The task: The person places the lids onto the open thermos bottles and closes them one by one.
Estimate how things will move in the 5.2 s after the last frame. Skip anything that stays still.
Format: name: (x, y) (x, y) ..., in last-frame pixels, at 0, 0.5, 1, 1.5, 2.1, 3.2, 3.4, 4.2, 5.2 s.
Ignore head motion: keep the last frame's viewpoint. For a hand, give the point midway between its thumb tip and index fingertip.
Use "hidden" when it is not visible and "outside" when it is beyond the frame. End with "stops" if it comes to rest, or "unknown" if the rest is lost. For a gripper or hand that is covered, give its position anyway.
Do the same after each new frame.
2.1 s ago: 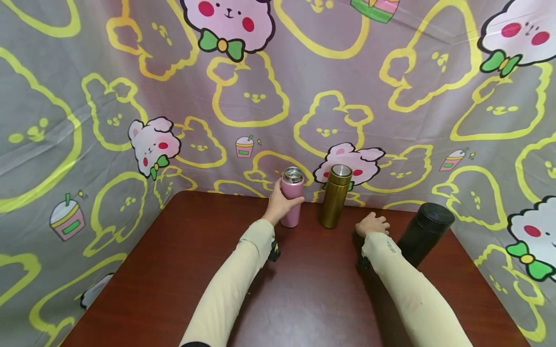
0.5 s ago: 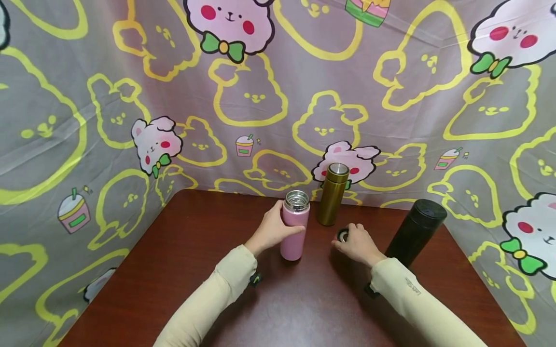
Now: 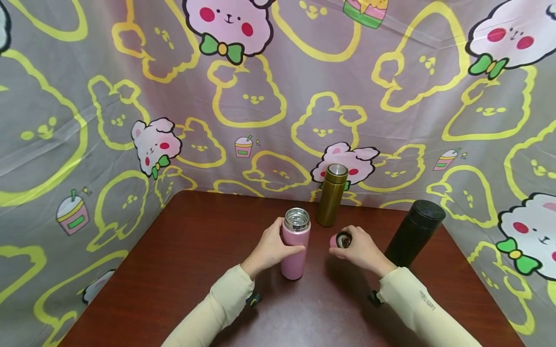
pink lid with steel top: (341, 241) (340, 245) (343, 238) (343, 238) (340, 237) (338, 231) (337, 228) (335, 220) (310, 219)
right hand: (336, 242) (336, 247) (337, 237) (338, 235) (336, 237) (337, 231) (338, 228) (337, 223) (311, 216)

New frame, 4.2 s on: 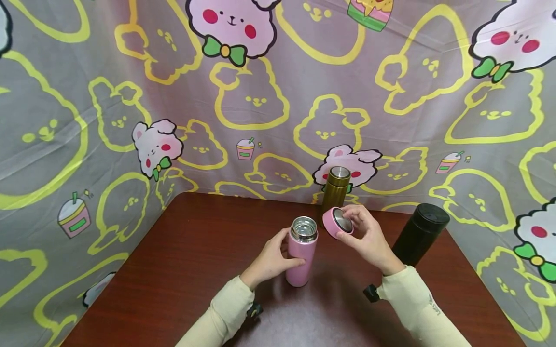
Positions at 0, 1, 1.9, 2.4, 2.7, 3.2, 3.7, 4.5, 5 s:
pink lid with steel top: (338, 223) (313, 221) (305, 225) stops
right hand: (341, 226) (314, 219) (307, 223) stops

